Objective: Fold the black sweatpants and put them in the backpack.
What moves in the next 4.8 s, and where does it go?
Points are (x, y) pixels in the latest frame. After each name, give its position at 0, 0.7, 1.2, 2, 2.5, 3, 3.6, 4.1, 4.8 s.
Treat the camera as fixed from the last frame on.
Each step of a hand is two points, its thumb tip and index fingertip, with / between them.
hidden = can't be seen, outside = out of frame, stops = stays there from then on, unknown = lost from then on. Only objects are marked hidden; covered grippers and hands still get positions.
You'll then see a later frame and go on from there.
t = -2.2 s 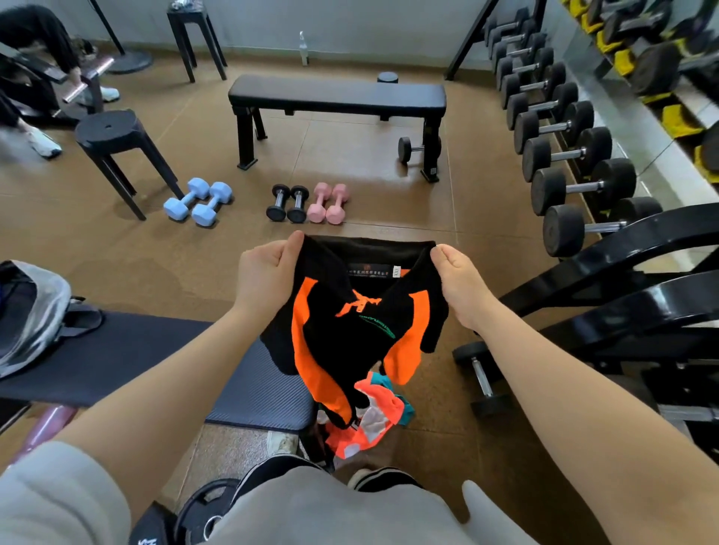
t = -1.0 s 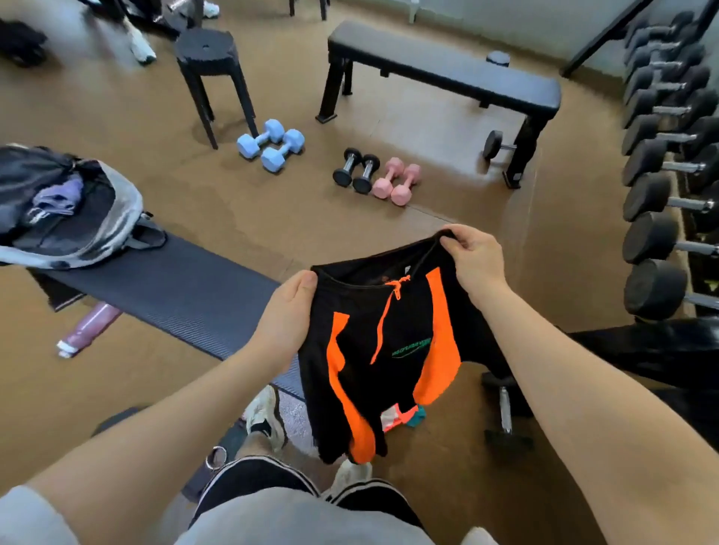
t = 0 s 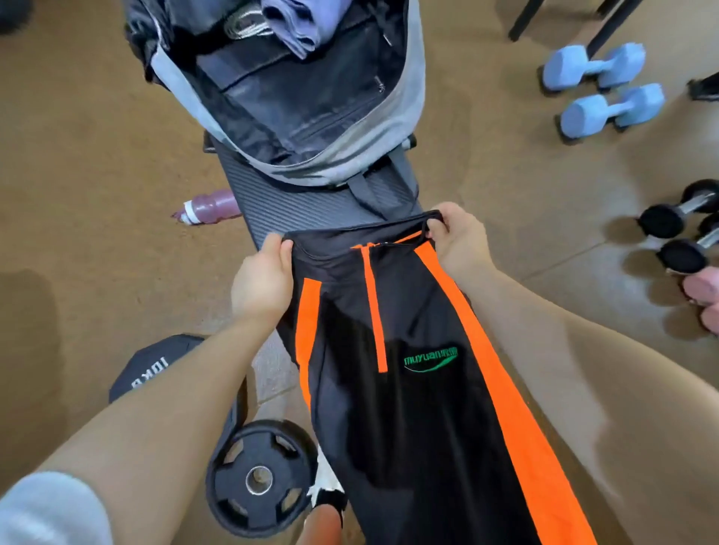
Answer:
black zip top with orange stripes: (416, 421) (420, 404) (443, 428) (438, 419) (428, 379) (438, 411) (441, 424) (431, 445) (389, 439)
left hand: (284, 235)/(278, 254) (481, 421)/(488, 369) (501, 488)/(495, 422) (421, 326)/(413, 284) (420, 288)/(426, 247) (362, 384)/(354, 320) (356, 404)/(355, 315) (360, 402)/(359, 320) (266, 292)/(258, 256)
right hand: (438, 224)/(427, 224) (571, 474)/(559, 460) outside (460, 448)/(477, 409) (435, 414)/(460, 362) (432, 472)/(452, 439) (397, 499)/(469, 439) (416, 466)/(460, 434) (324, 401)/(373, 400)

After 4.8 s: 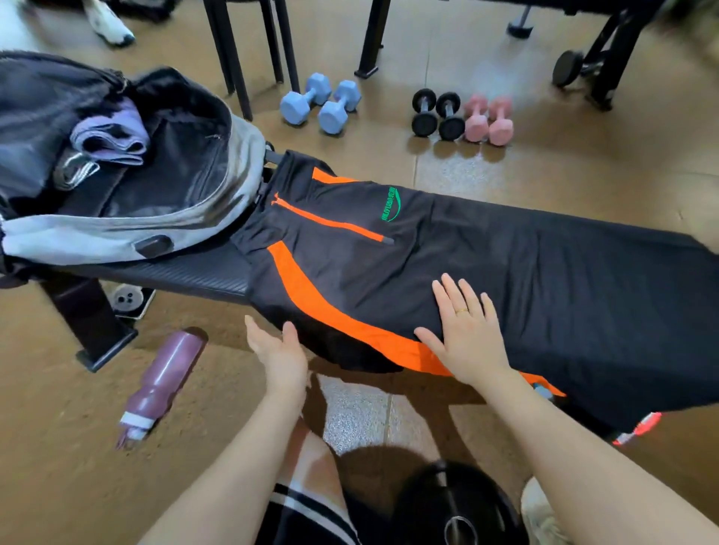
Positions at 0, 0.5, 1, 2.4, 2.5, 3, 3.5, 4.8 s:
black zip top with orange stripes: (477, 287) (474, 292) (474, 300) (471, 277) (469, 276) (472, 279) (474, 275) (456, 268)
left hand: (289, 324)/(252, 314) (343, 392)/(338, 380) (366, 356)/(367, 335) (317, 245)/(309, 251) (321, 241)/(314, 246) (320, 212)/(306, 206) (427, 272)/(419, 238) (469, 289)/(442, 244)
right hand: (419, 326)/(439, 295) (417, 325)/(438, 289) (352, 418)/(378, 357) (403, 248)/(413, 233) (425, 286)/(444, 278) (429, 233)/(432, 237) (472, 234)/(468, 243) (564, 357)/(568, 350)

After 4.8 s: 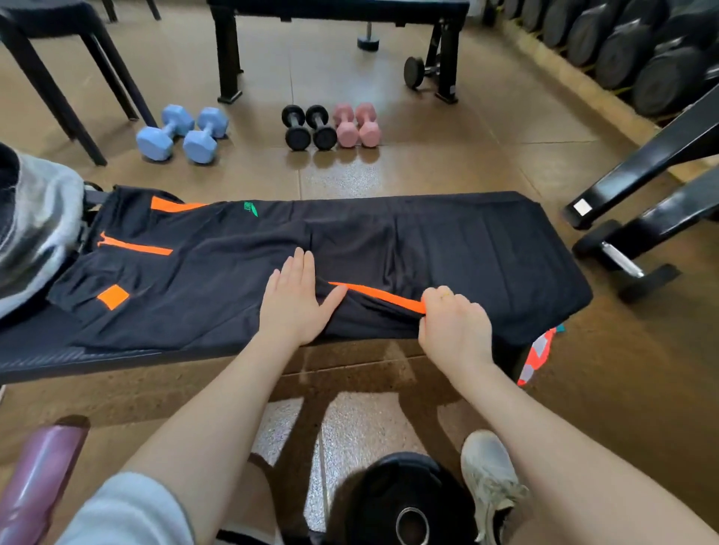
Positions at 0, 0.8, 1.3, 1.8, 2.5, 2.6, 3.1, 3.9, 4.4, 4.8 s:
black zip top with orange stripes: (320, 267) (302, 272) (298, 276) (300, 279) (307, 281) (310, 282) (309, 281) (315, 276) (291, 291) (301, 304)
left hand: (339, 284)/(305, 248) (350, 278)/(323, 249) (410, 314)/(383, 269) (450, 261)/(440, 247) (447, 248)/(433, 232) (459, 246)/(444, 232) (509, 291)/(468, 233) (394, 250)/(370, 233) (327, 225)/(310, 215) (273, 176)/(264, 166)
right hand: (434, 323)/(433, 316) (451, 343)/(475, 310) (548, 274)/(547, 284) (521, 263)/(527, 258) (545, 221)/(546, 237) (541, 237)/(553, 255) (555, 257)/(563, 257) (475, 239)/(472, 224) (374, 202)/(365, 200) (331, 175)/(323, 175)

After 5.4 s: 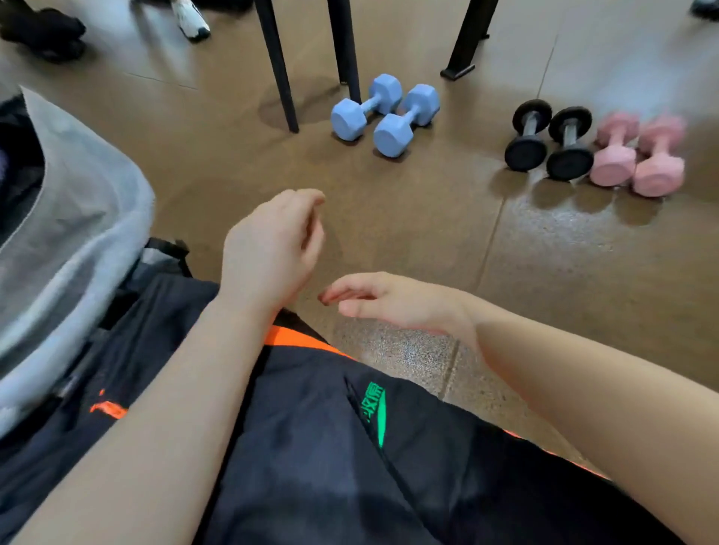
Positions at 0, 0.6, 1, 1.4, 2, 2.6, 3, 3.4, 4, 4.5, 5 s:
black zip top with orange stripes: (416, 483) (459, 478) (481, 511) outside outside outside (435, 544) (430, 538) outside outside outside
left hand: (315, 219)/(319, 203) (373, 303)/(365, 290) (340, 279)/(330, 266) (331, 372)/(335, 418) (263, 477)/(229, 417) outside outside outside outside outside unknown
right hand: (339, 313)/(322, 301) (398, 315)/(394, 306) (466, 298)/(498, 294) (329, 470)/(333, 401) outside/(453, 507) outside/(612, 528) outside/(702, 537) outside outside unknown

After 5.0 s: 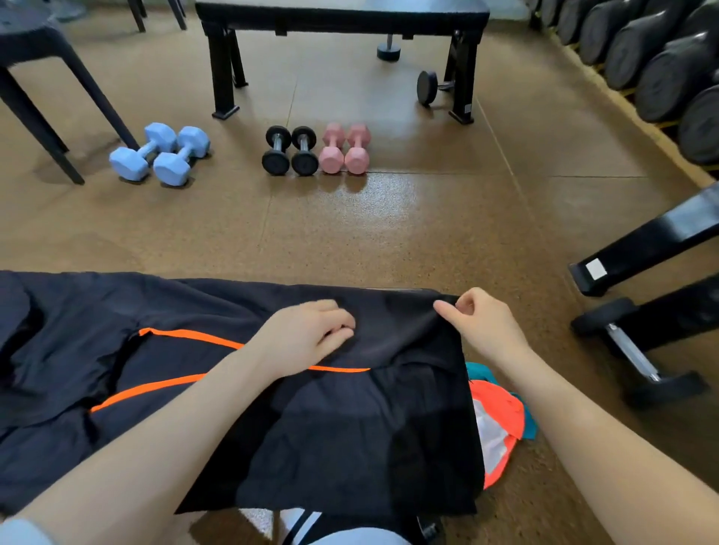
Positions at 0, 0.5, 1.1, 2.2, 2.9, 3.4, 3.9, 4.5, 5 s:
black zip top with orange stripes: (180, 388) (177, 386) (164, 390) (157, 378) (154, 365) (126, 371) (122, 382) (145, 377) (159, 388)
left hand: (352, 331)/(353, 325) (357, 346)/(337, 292) (366, 445)/(356, 419) (35, 334)/(30, 318) outside outside outside (61, 400)/(47, 327) (318, 381)/(322, 347)
right hand: (438, 300)/(455, 308) (458, 299)/(466, 294) (419, 373)/(431, 373) (131, 354)/(105, 329) (37, 299)/(24, 266) (56, 358)/(80, 336) (66, 387)/(90, 385) (160, 350)/(189, 295) (364, 326)/(367, 306)

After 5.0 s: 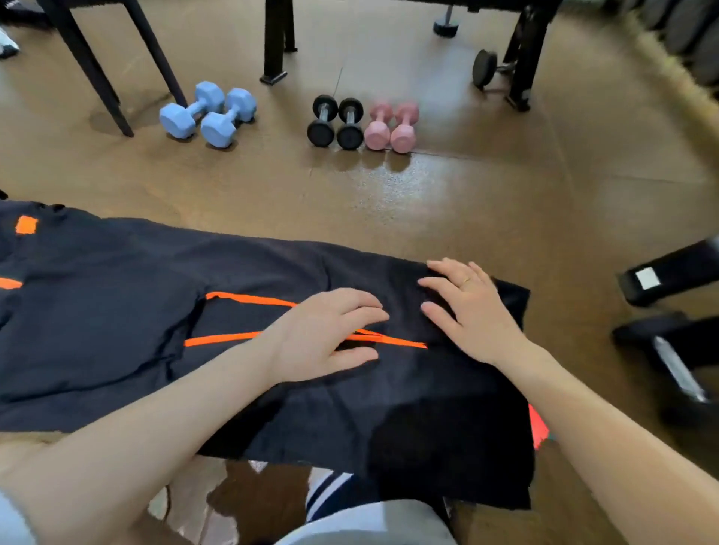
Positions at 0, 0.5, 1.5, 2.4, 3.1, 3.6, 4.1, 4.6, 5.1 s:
black zip top with orange stripes: (219, 337) (276, 348) (227, 346) (75, 308) (80, 324) (99, 322) (59, 318) (63, 322) (145, 341)
left hand: (378, 351)/(379, 318) (526, 452)/(543, 443) (421, 396)/(431, 387) outside outside (22, 350)/outside (196, 358)/(171, 362) (181, 407)/(171, 386) (185, 378)/(205, 365)
right hand: (422, 303)/(422, 284) (500, 295)/(507, 293) (458, 300)/(442, 293) outside outside (59, 260)/(49, 233) (209, 278)/(213, 273) (248, 261)/(223, 266) (273, 226)/(258, 233)

